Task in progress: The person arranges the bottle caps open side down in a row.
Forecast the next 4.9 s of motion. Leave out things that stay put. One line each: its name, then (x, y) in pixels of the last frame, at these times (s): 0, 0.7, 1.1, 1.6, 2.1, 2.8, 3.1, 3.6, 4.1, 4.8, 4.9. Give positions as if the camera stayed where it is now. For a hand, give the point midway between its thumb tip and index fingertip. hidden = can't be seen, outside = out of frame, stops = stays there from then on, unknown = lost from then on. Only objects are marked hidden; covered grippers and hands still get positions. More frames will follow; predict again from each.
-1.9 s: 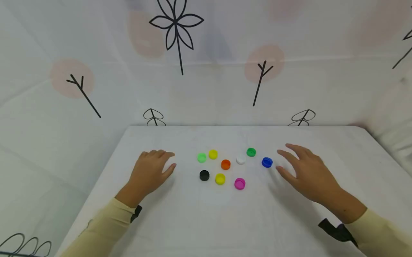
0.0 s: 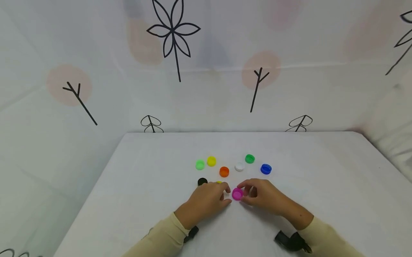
magenta bottle cap: (238, 193) (234, 201) (233, 202) (233, 201) (233, 201) (233, 198) (233, 193) (233, 185) (233, 181) stops
left hand: (235, 199) (235, 201) (235, 202) (236, 202) (236, 202) (236, 198) (237, 194) (236, 187) stops
right hand: (244, 196) (240, 202) (240, 202) (240, 203) (240, 203) (238, 201) (237, 195) (239, 187) (240, 185) stops

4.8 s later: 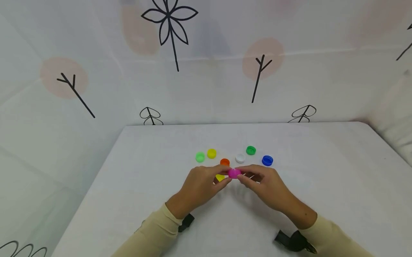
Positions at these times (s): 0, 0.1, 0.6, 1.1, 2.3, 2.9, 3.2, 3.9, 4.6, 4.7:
magenta bottle cap: (234, 173) (234, 174) (236, 176) (235, 177) (209, 183) (186, 186) (181, 184) (179, 183) hidden hidden
left hand: (237, 177) (237, 178) (239, 178) (238, 180) (213, 187) (189, 190) (186, 187) (183, 186) (198, 170) (201, 168)
right hand: (241, 176) (241, 176) (242, 174) (241, 180) (217, 187) (193, 190) (189, 188) (187, 186) (201, 176) (207, 174)

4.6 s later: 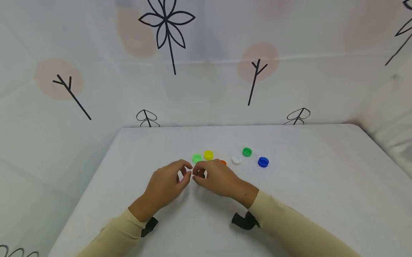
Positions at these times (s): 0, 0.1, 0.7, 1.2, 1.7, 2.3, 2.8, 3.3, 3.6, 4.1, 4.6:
yellow bottle cap: (217, 180) (217, 180) (217, 180) (216, 181) (215, 182) (215, 182) (215, 179) (213, 178) (213, 177) (211, 176) (210, 173)
left hand: (195, 173) (198, 171) (217, 176) (217, 186) (216, 188) (217, 187) (216, 183) (216, 181) (216, 181) (214, 179) (214, 178)
right hand: (198, 178) (204, 176) (223, 176) (223, 182) (222, 184) (222, 184) (221, 183) (218, 181) (218, 179) stops

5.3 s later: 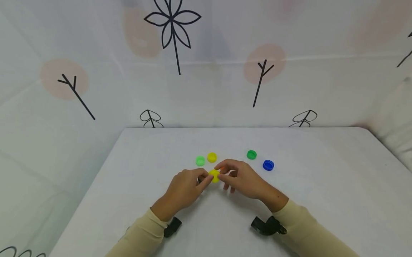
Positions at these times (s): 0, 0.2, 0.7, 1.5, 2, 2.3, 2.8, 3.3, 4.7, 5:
yellow bottle cap: (214, 176) (215, 174) (213, 174) (212, 174) (194, 187) (185, 195) (185, 195) (190, 189) (192, 187) (192, 187)
left hand: (218, 181) (218, 177) (217, 177) (215, 178) (196, 191) (188, 199) (188, 199) (192, 192) (196, 185) (206, 178)
right hand: (222, 175) (222, 174) (220, 175) (218, 176) (201, 190) (193, 198) (194, 198) (197, 191) (207, 183) (214, 177)

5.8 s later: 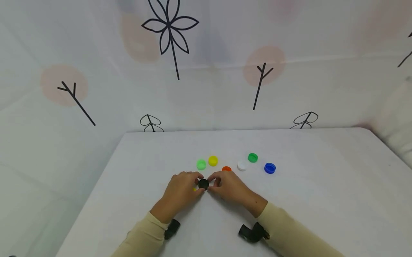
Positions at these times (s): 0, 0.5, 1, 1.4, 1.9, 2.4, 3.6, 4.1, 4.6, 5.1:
black bottle cap: (203, 184) (203, 183) (203, 177) (204, 176) (205, 174) (205, 173) (208, 172) (206, 174) (205, 177) (204, 181)
left hand: (209, 186) (209, 185) (209, 180) (211, 178) (211, 175) (210, 173) (209, 174) (210, 176) (210, 180) (209, 184)
right hand: (214, 187) (214, 187) (211, 180) (212, 179) (213, 177) (213, 174) (212, 173) (211, 176) (211, 179) (211, 185)

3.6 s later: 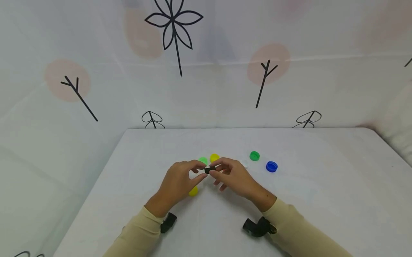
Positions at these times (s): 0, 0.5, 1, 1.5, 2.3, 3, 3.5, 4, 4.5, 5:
black bottle cap: (210, 170) (208, 172) (207, 175) (206, 179) (205, 186) (204, 188) stops
left hand: (212, 172) (212, 174) (212, 179) (210, 182) (209, 190) (210, 192) (209, 193) (208, 192) (209, 192) (206, 176)
right hand: (214, 171) (213, 174) (213, 178) (213, 183) (213, 189) (213, 191) (213, 191) (212, 191) (212, 190) (214, 179)

